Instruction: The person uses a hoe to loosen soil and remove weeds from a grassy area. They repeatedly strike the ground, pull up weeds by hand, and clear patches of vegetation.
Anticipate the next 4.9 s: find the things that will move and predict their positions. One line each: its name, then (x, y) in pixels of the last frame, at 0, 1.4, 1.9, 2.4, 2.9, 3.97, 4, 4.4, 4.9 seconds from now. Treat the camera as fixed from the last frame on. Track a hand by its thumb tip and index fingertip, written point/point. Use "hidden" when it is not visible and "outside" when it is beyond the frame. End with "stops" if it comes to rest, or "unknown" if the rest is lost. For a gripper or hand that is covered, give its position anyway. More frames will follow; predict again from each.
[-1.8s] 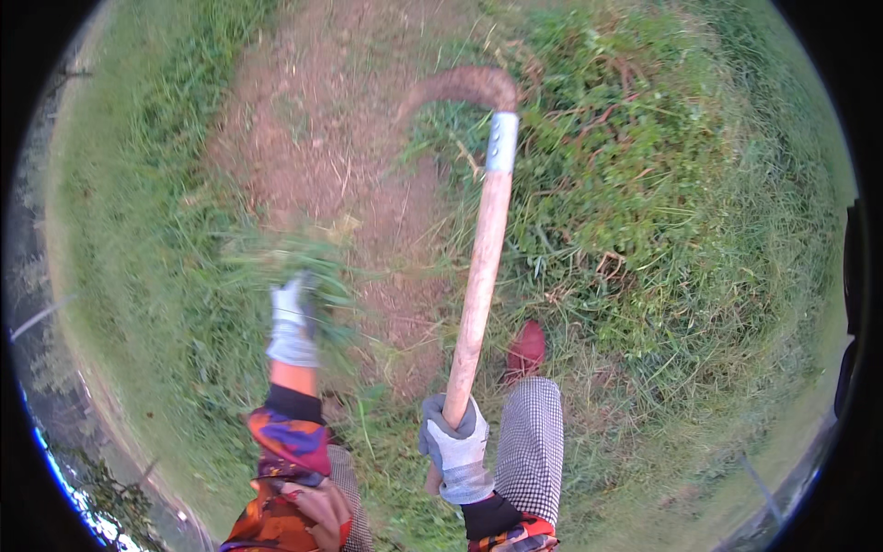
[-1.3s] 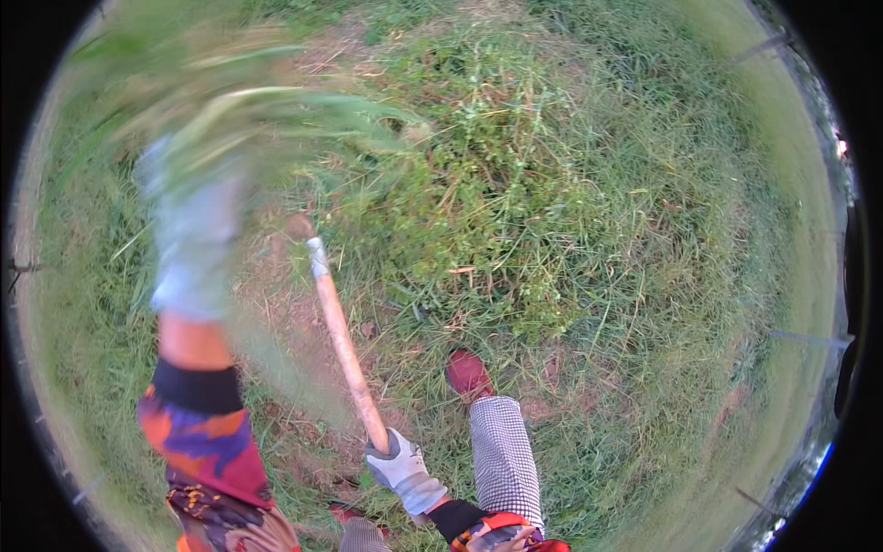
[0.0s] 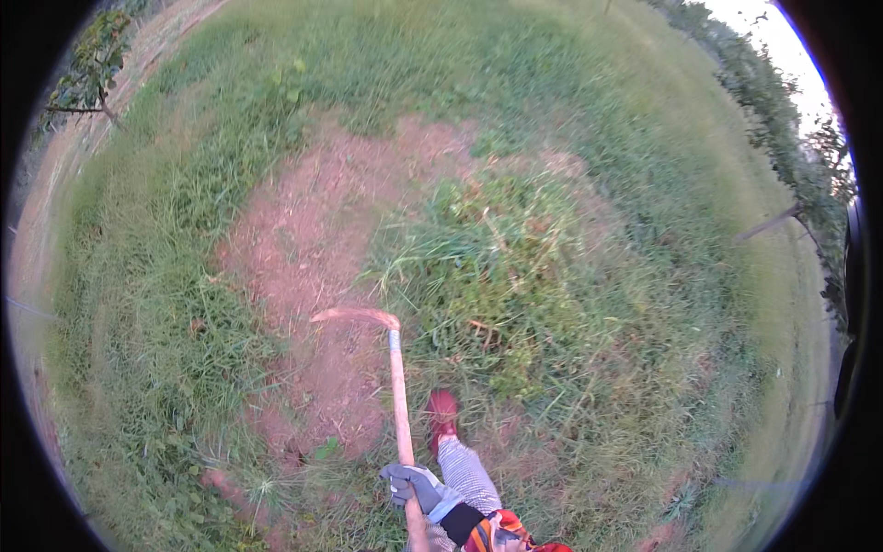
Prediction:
wooden-handled sickle hoe: (399, 386) (460, 424) (455, 424) (462, 420) (449, 421) (440, 421) (440, 422) (437, 419) (431, 425)
bundle of pulled grass and weeds: hidden (398, 446) (393, 457) (355, 519) (392, 477) outside outside outside (336, 497)
left hand: outside/(367, 551) (421, 451)/(400, 436) (401, 454)/(371, 448) (343, 546)/(339, 549) (388, 488)/(385, 478) outside outside outside (357, 488)/(343, 478)
right hand: (393, 470)/(385, 475) (444, 516)/(445, 511) (448, 516)/(449, 510) (449, 505)/(450, 502) (442, 509)/(444, 506) (442, 507)/(444, 505) (441, 508)/(443, 505) (439, 508)/(441, 505) (449, 517)/(451, 513)

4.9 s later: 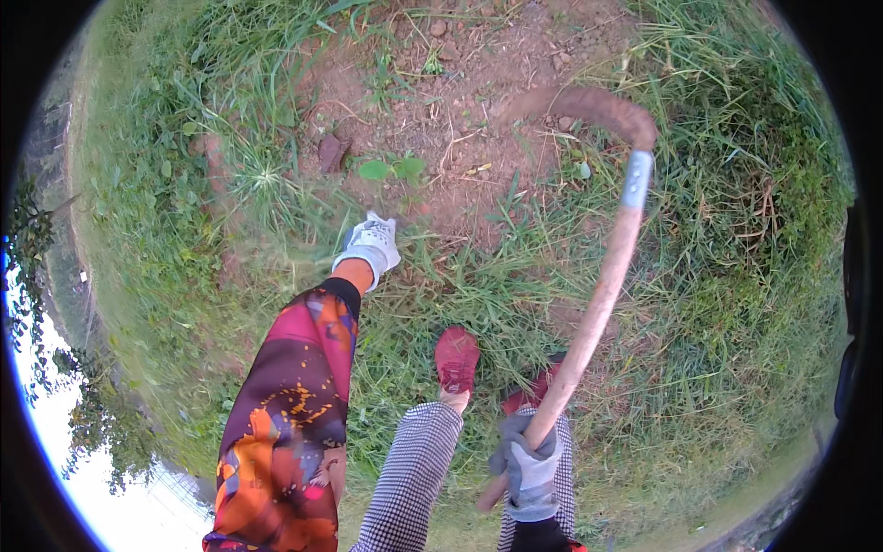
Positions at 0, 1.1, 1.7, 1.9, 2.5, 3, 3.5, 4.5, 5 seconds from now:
wooden-handled sickle hoe: (615, 265) (483, 252) (573, 284) (579, 248) (596, 253) (594, 272) (598, 270) (585, 269) (594, 259)
bundle of pulled grass and weeds: (352, 248) (289, 382) (311, 382) (331, 383) (454, 289) (452, 305) (411, 391) (447, 340) (449, 338)
left hand: (394, 255)/(386, 225) (278, 410)/(275, 393) (329, 418)/(321, 394) (357, 418)/(346, 390) (470, 323)/(459, 266) (462, 313)/(462, 293) (420, 406)/(416, 401) (452, 354)/(438, 351) (472, 346)/(471, 323)
right hand: (506, 438)/(512, 429) (469, 445)/(479, 436) (575, 460)/(586, 448) (520, 443)/(522, 432) (522, 449)/(532, 431) (519, 461)/(520, 448) (527, 458)/(528, 445) (509, 463)/(510, 448) (516, 459)/(518, 445)

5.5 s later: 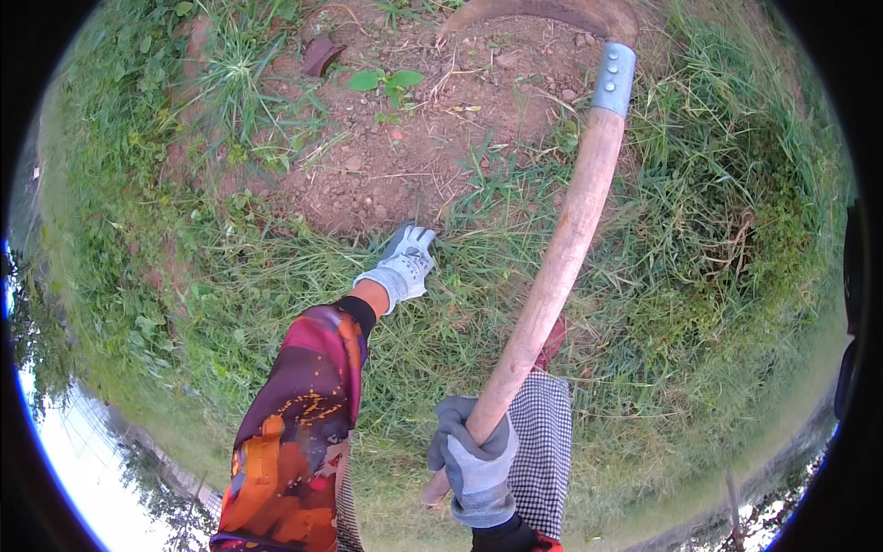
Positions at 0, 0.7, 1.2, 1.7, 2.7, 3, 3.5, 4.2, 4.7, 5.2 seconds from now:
wooden-handled sickle hoe: (579, 218) (566, 220) (582, 216) (571, 204) (578, 209) (558, 213) (557, 211) (579, 205) (599, 223) (592, 217)
bundle of pulled grass and weeds: (421, 259) (418, 390) (368, 262) (363, 263) (358, 274) (344, 269) (370, 276) (433, 384) (432, 274) (425, 368)
left hand: (426, 286)/(428, 261) (441, 404)/(428, 389) (361, 283)/(331, 236) (348, 275)/(329, 251) (337, 290)/(318, 266) (323, 278)/(305, 253) (350, 292)/(330, 268) (421, 412)/(416, 397) (417, 291)/(418, 268) (432, 389)/(420, 369)
right hand: (448, 425)/(449, 409) (438, 422)/(443, 408) (435, 421)/(439, 407) (431, 423)/(433, 406) (433, 425)/(435, 410) (425, 426)/(430, 409) (426, 422)/(431, 407) (432, 411)/(439, 398) (447, 419)/(452, 401) (446, 417)/(450, 404)

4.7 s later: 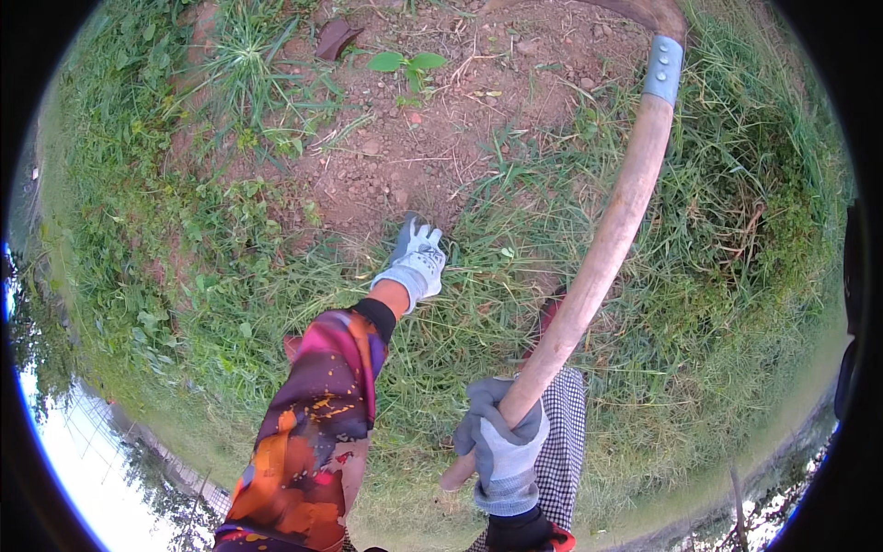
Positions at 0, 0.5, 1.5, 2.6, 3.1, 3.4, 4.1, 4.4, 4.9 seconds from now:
wooden-handled sickle hoe: (628, 207) (622, 201) (588, 189) (621, 216) (618, 217) (628, 223) (630, 199) (641, 210) (647, 208)
bundle of pulled grass and weeds: (448, 262) (441, 359) (379, 229) (295, 218) (369, 224) (447, 231) (427, 400) (461, 303) (461, 263)
left hand: (434, 280)/(434, 256) (449, 380)/(435, 360) (379, 242)/(362, 236) (229, 202)/(223, 191) (348, 232)/(328, 203) (439, 245)/(404, 217) (439, 400)/(439, 387) (443, 325)/(439, 298) (445, 280)/(448, 252)
right hand: (479, 408)/(483, 389) (478, 406)/(482, 393) (466, 416)/(466, 397) (481, 407)/(485, 388) (479, 410)/(478, 394) (486, 412)/(486, 396) (482, 406)/(484, 390) (493, 405)/(494, 388) (499, 410)/(499, 389)

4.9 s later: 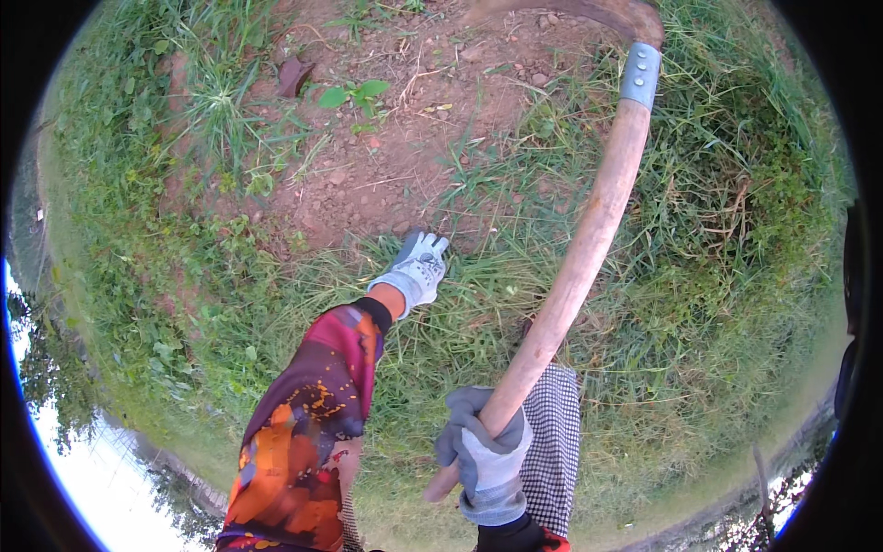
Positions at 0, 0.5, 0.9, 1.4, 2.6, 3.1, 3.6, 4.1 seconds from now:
wooden-handled sickle hoe: (606, 207) (589, 215) (622, 225) (627, 218) (535, 148) (564, 128) (588, 119) (596, 121)
bundle of pulled grass and weeds: (448, 276) (458, 287) (276, 292) (378, 316) (484, 213) (544, 216) (546, 193) (562, 259)
left hand: (433, 293)/(435, 267) (438, 301)/(436, 287) (245, 320)/(233, 313) (358, 333)/(358, 315) (450, 216)/(448, 195) (532, 204)/(544, 188) (534, 176)/(534, 156) (537, 241)/(533, 238)
right hand: (461, 417)/(463, 397) (453, 419)/(453, 406) (470, 417)/(473, 400) (471, 411)/(475, 394) (468, 422)/(479, 398) (505, 414)/(515, 389) (526, 403)/(529, 385) (538, 401)/(540, 380)

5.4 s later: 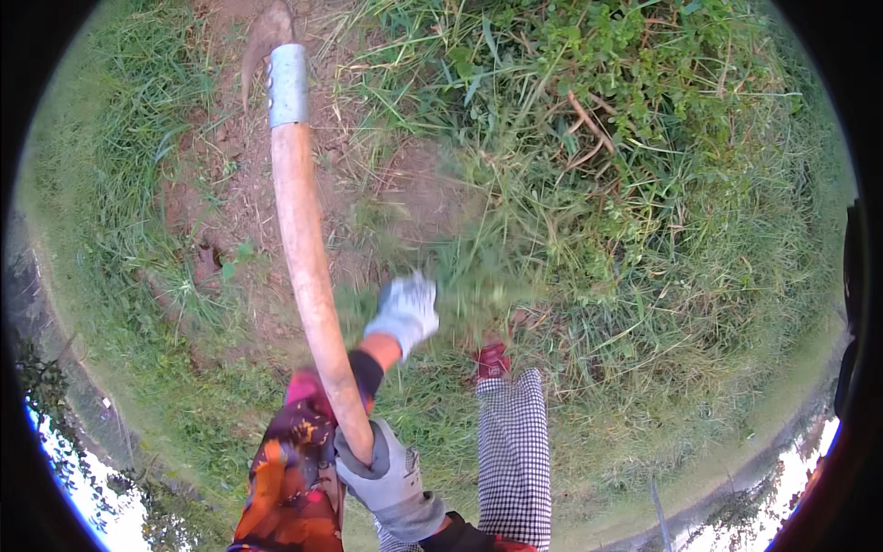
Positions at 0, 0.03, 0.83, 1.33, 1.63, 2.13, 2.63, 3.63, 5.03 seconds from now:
wooden-handled sickle hoe: (298, 221) (284, 220) (307, 223) (295, 219) (293, 215) (246, 234) (272, 226) hidden hidden
bundle of pulled grass and weeds: (455, 283) (458, 289) (409, 223) (411, 227) (410, 224) (465, 297) (456, 305) (155, 504) hidden
left hand: (426, 308)/(418, 296) (422, 323)/(416, 311) (390, 239)/(368, 214) (383, 239)/(366, 221) (375, 226)/(361, 215) (442, 320)/(438, 297) (431, 337)/(423, 312) (177, 430)/(162, 412) (163, 468)/(164, 460)
right hand: (334, 456)/(353, 439) (334, 455)/(353, 438) (342, 456)/(356, 440) (343, 457)/(362, 439) (349, 459)/(366, 441) (330, 461)/(342, 441) (334, 452)/(349, 433) outside (723, 541)/(718, 542)

